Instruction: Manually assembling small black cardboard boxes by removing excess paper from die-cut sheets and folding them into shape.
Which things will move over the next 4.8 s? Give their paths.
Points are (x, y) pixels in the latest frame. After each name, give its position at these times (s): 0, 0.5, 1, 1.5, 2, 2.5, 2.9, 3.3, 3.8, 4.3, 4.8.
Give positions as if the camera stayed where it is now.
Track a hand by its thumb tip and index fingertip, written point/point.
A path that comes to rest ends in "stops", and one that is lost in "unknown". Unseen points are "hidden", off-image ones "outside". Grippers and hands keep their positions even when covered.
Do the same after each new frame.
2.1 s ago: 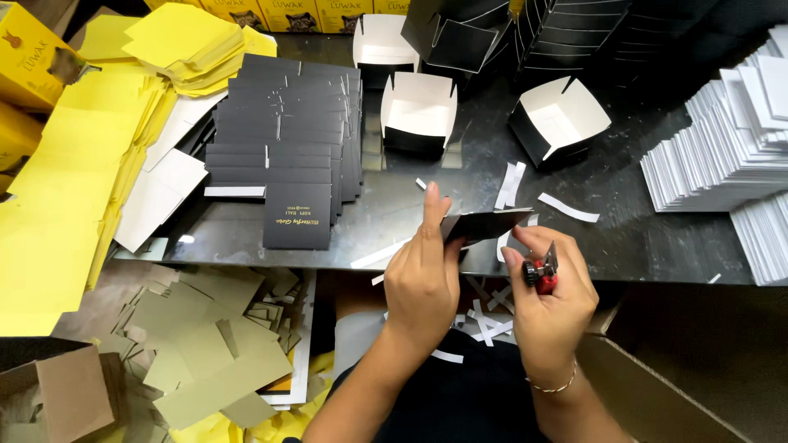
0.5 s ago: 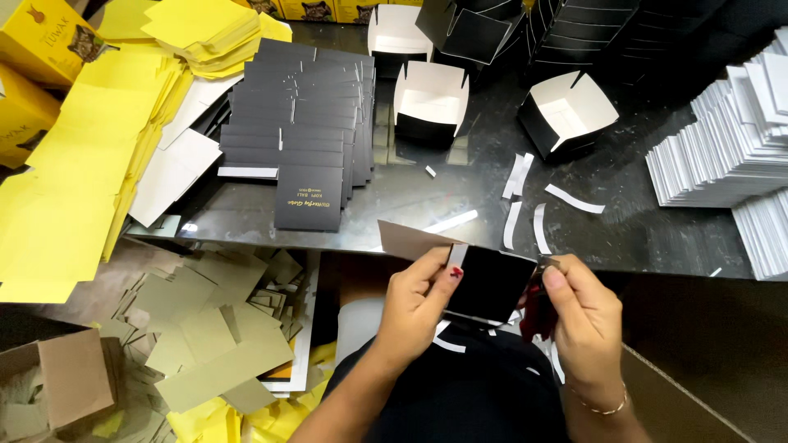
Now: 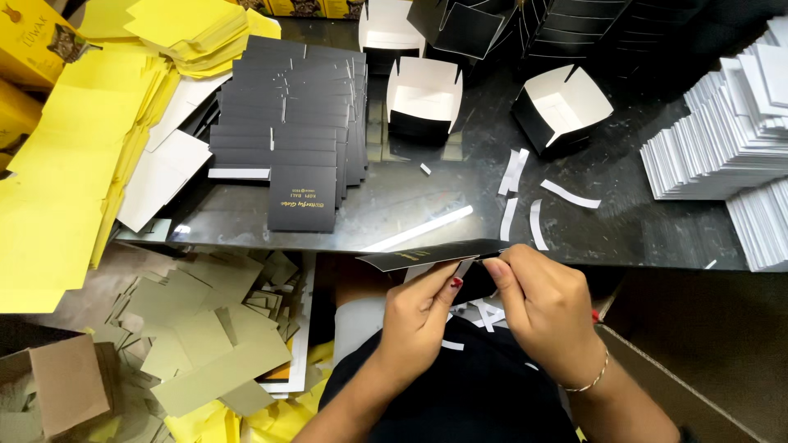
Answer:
black cardboard box with gold lettering: (449, 261) (445, 259) (440, 256) (460, 222) (444, 205) (440, 203) (453, 222) (447, 209) (454, 219) (454, 227) (450, 224)
red utility knife: (593, 315) (582, 292) (584, 275) (599, 247) (574, 277) (574, 253) (599, 248) (600, 247) (601, 246) (601, 235) (541, 252)
left hand: (456, 280)/(470, 255) (452, 274)/(469, 253) (451, 269)/(465, 250) (447, 261)/(459, 246) (434, 251)/(450, 238) (437, 250)/(455, 238) (447, 268)/(470, 234) (433, 239)/(451, 221) (446, 246)/(463, 225) (458, 259)/(474, 236) (455, 264)/(480, 245)
right hand: (496, 262)/(500, 282) (476, 270)/(501, 285) (483, 249)/(497, 271) (488, 219)/(513, 239) (460, 237)/(487, 251) (453, 241)/(482, 249) (495, 211)/(520, 236) (478, 257)/(499, 262) (482, 233)/(480, 226) (486, 240)/(488, 238) (492, 250)/(499, 256)

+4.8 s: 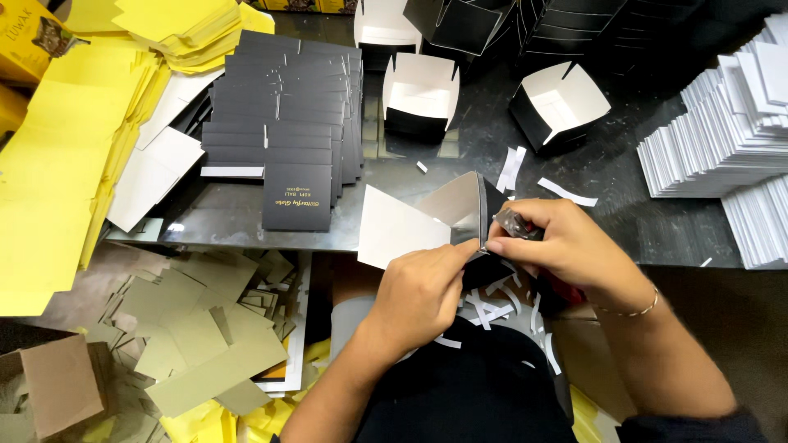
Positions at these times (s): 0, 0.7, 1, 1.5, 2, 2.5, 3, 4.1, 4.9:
black cardboard box with gold lettering: (449, 224) (462, 221) (457, 225) (457, 222) (450, 166) (443, 162) (446, 174) stops
red utility knife: (542, 252) (581, 276) (603, 289) (595, 246) (631, 194) (587, 172) stops
left hand: (454, 264)/(479, 245) (446, 249)/(462, 235) (452, 258)/(470, 246) (465, 248)/(479, 233) (439, 239)/(448, 231) (400, 223)/(430, 209) (418, 209)/(435, 196) (416, 207)/(430, 198) (424, 204)/(434, 195)
right hand: (492, 250)/(498, 256) (516, 238)/(504, 263) (499, 235)/(503, 257) (470, 265)/(495, 271) (546, 190)/(550, 181) (483, 141)/(469, 134) (461, 167)/(460, 171) (480, 154)/(483, 144) (460, 170)/(462, 170)

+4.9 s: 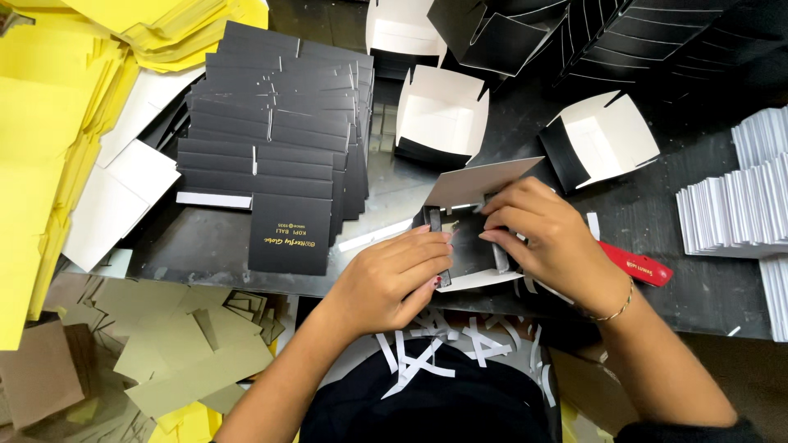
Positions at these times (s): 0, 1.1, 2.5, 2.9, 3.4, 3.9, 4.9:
black cardboard box with gold lettering: (472, 236) (474, 229) (470, 229) (474, 226) (513, 200) (499, 223) (498, 228)
left hand: (442, 275)/(454, 261) (460, 275)/(445, 242) (424, 255)/(407, 212) (467, 286)/(409, 193) (488, 265)/(466, 150) (493, 279)/(479, 156) (493, 278)/(481, 172)
right hand: (485, 228)/(488, 229) (507, 263)/(511, 241) (505, 260)/(523, 254) (539, 241)/(549, 234) (575, 178)/(621, 119) (524, 239)/(490, 219) (512, 281)/(479, 248)

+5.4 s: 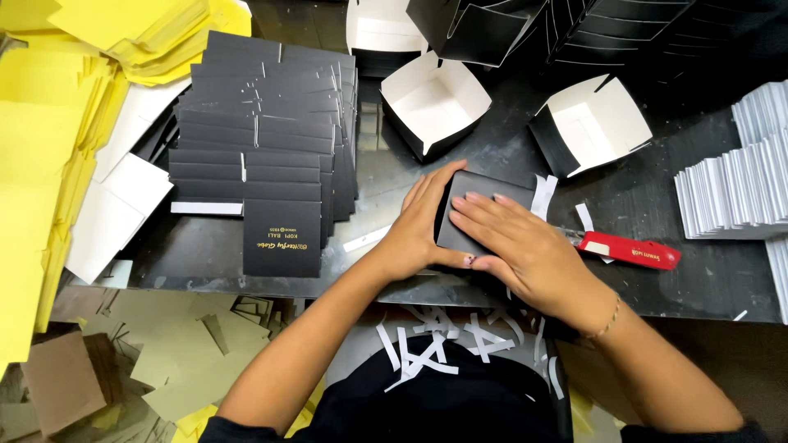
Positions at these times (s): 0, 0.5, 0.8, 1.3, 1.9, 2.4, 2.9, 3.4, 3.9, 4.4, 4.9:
black cardboard box with gold lettering: (486, 217) (480, 221) (344, 28) (393, 8) stops
red utility knife: (623, 250) (623, 250) (623, 250) (623, 250) (624, 260) (612, 263) (620, 348) (582, 344) (535, 349) (537, 427) (527, 419)
black cardboard box with gold lettering: (276, 218) (276, 218) (276, 218) (276, 218) (260, 214) (504, 269) (518, 300) (500, 292) (484, 267) (465, 367) (441, 339)
left hand: (477, 267)/(464, 163) (474, 275)/(458, 170) (348, 64)/(269, 23) (353, 69)/(339, 49) (314, 230)/(204, 188) (484, 332)/(537, 342) (487, 340)/(482, 301) (468, 353)/(471, 301) (462, 258)/(467, 221) (424, 303)/(460, 323) (414, 329)/(442, 305)
right hand: (469, 264)/(451, 216) (530, 240)/(516, 202) (571, 273)/(546, 247) (597, 266)/(603, 240) (638, 246)/(619, 234) (553, 257)/(571, 259) (558, 310)/(563, 303) (538, 312)/(545, 320) (519, 350)/(509, 319) outside/(511, 397) (526, 408)/(504, 385)

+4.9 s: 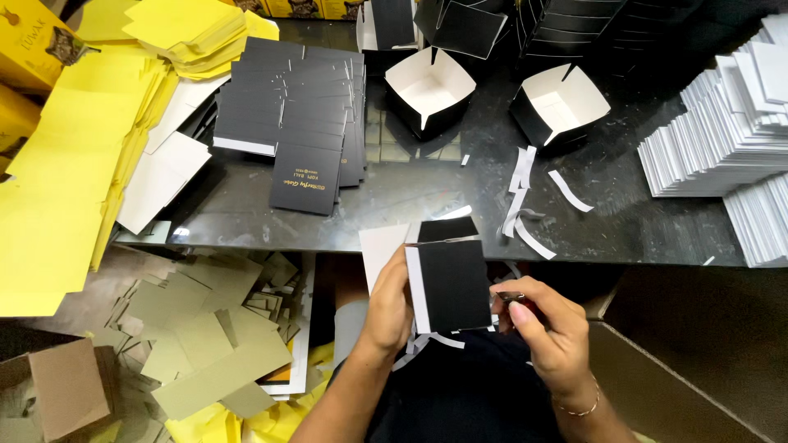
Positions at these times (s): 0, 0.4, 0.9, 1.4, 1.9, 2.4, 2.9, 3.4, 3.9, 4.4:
red utility knife: (512, 299) (507, 303) (585, 301) (588, 289) (601, 260) (590, 281) (580, 274) (585, 265) (601, 265) (537, 258)
black cardboard box with gold lettering: (441, 277) (445, 260) (448, 267) (443, 268) (464, 261) (454, 220) (442, 219) (442, 219) (457, 231) (472, 232)
left hand: (417, 259)/(439, 238) (438, 279)/(446, 255) (451, 283)/(460, 260) (454, 286)/(462, 259) (473, 323)/(473, 250) (442, 266)/(459, 248) (446, 267)/(464, 247) (445, 272)/(460, 251) (472, 305)/(480, 272) (466, 277)/(477, 264)
right hand: (514, 305)/(495, 293) (513, 299)/(497, 318) (497, 255)/(514, 283) (488, 253)/(515, 282) (483, 257)/(507, 267) (476, 267)/(501, 275) (460, 263)/(491, 269) (465, 262)/(493, 267) (498, 248)/(541, 272) (506, 249)/(531, 270)

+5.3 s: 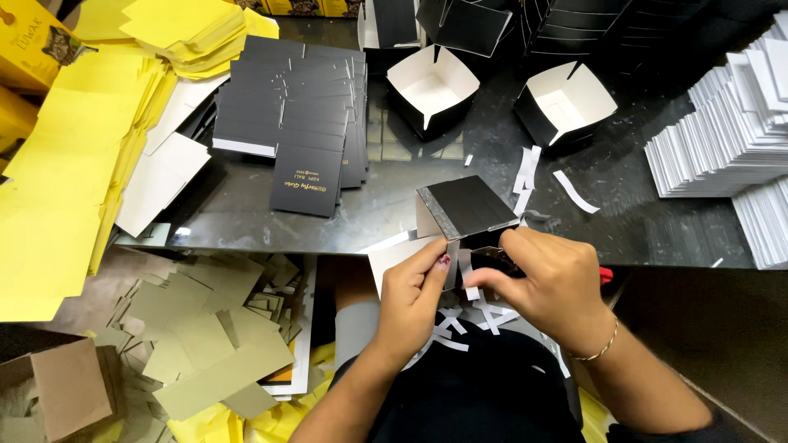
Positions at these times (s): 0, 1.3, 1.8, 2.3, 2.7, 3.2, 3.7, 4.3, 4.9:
red utility knife: (602, 274) (567, 229) (626, 195) (598, 184) stops
black cardboard box with gold lettering: (456, 231) (469, 169) (450, 172) (450, 168) (454, 172) (445, 170) stops
left hand: (442, 258)/(461, 237) (428, 160)/(444, 171) (442, 221)/(440, 222) (428, 215)/(430, 222) (448, 204)/(447, 202) (433, 201)/(439, 207) (430, 201)/(437, 204) (444, 211)/(438, 206) (434, 209)/(416, 194)
right hand: (466, 271)/(514, 268) (472, 286)/(494, 270) (541, 193)/(544, 170) (478, 166)/(473, 167) (471, 178)/(475, 178) (483, 173)/(476, 180) (490, 171)/(486, 180) (492, 195)/(490, 186) (485, 196)/(503, 189)

